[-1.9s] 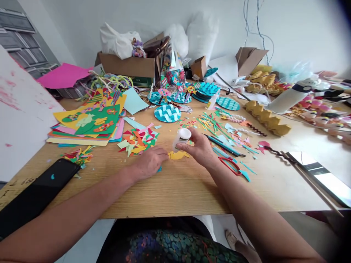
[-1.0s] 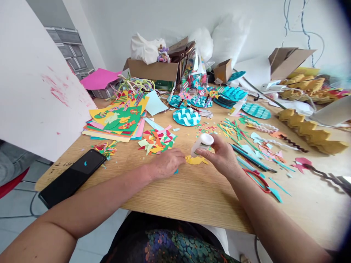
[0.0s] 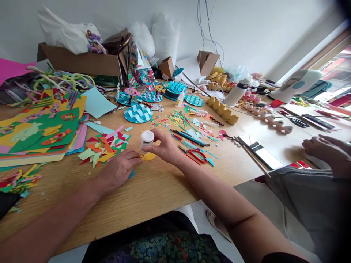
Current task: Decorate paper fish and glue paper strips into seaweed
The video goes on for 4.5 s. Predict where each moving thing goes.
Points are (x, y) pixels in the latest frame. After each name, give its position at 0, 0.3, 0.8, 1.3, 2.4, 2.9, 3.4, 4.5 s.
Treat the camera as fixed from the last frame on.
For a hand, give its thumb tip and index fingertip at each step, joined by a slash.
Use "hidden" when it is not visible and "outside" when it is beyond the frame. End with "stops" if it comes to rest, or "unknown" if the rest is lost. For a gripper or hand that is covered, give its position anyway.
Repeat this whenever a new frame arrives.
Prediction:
white glue bottle: (146, 142) (146, 142) (146, 145) (149, 144) (150, 142) (149, 144) (148, 143) (154, 144)
right hand: (141, 149)/(147, 143) (141, 149)/(146, 143) (141, 152)/(147, 145) (144, 150)/(149, 145) (144, 147)/(150, 143) (146, 149)/(151, 145) (144, 149)/(149, 143) (147, 151)/(154, 145)

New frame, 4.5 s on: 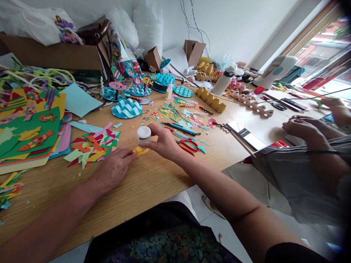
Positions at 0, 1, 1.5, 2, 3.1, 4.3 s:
white glue bottle: (144, 137) (136, 141) (139, 139) (138, 139) (146, 136) (143, 139)
left hand: (125, 161)/(139, 157) (125, 161)/(136, 156) (126, 161)/(136, 156) (125, 162)/(136, 158) (125, 161)/(135, 158) (135, 164)/(141, 158)
right hand: (138, 144)/(145, 138) (131, 149)/(139, 143) (133, 148)/(140, 141) (132, 148)/(140, 141) (141, 141)/(147, 137) (138, 148)/(145, 142)

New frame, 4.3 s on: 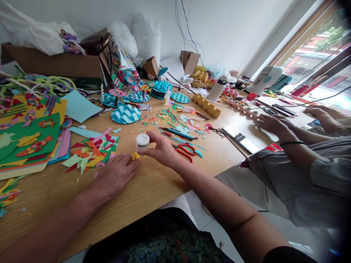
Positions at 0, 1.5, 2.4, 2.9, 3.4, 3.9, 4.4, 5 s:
white glue bottle: (143, 144) (142, 139) (135, 138) (137, 137) (145, 136) (139, 136) (141, 136) (143, 141)
right hand: (137, 153)/(144, 146) (136, 147)/(144, 140) (129, 146)/(135, 138) (129, 146)/(135, 138) (139, 144)/(145, 137) (133, 144)/(139, 136) (135, 143)/(141, 136) (137, 148)/(144, 141)

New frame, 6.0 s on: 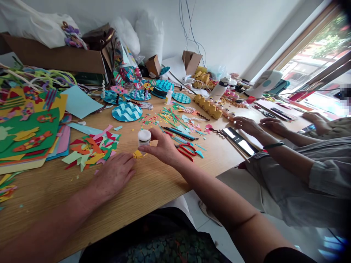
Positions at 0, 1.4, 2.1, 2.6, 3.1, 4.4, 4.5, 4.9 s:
white glue bottle: (144, 140) (136, 136) (136, 136) (142, 134) (144, 133) (140, 137) stops
right hand: (138, 148)/(144, 141) (130, 144)/(136, 136) (130, 144)/(136, 136) (135, 142)/(142, 134) (138, 141)/(143, 133) (134, 146)/(139, 137) stops

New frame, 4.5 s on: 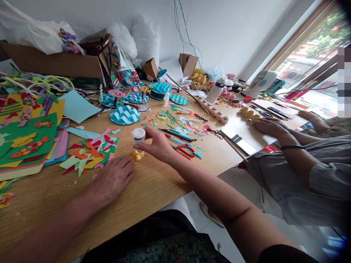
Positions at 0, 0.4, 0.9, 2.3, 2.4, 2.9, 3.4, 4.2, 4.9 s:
white glue bottle: (139, 139) (138, 140) (139, 140) (135, 137) (138, 136) (142, 139) (143, 138) (152, 129) (137, 122)
left hand: (131, 171)/(135, 168) (131, 171)/(134, 167) (131, 171)/(134, 168) (132, 171)/(134, 169) (132, 171)/(133, 170) (132, 171)/(134, 169) (132, 171)/(134, 170) (135, 155)/(136, 142) (141, 127)/(141, 121)
right hand: (134, 147)/(138, 138) (132, 149)/(137, 140) (134, 149)/(139, 140) (130, 145)/(134, 138) (132, 144)/(137, 136) (136, 147)/(141, 139) (136, 146)/(141, 139) (158, 127)/(158, 126) (137, 137)/(138, 129)

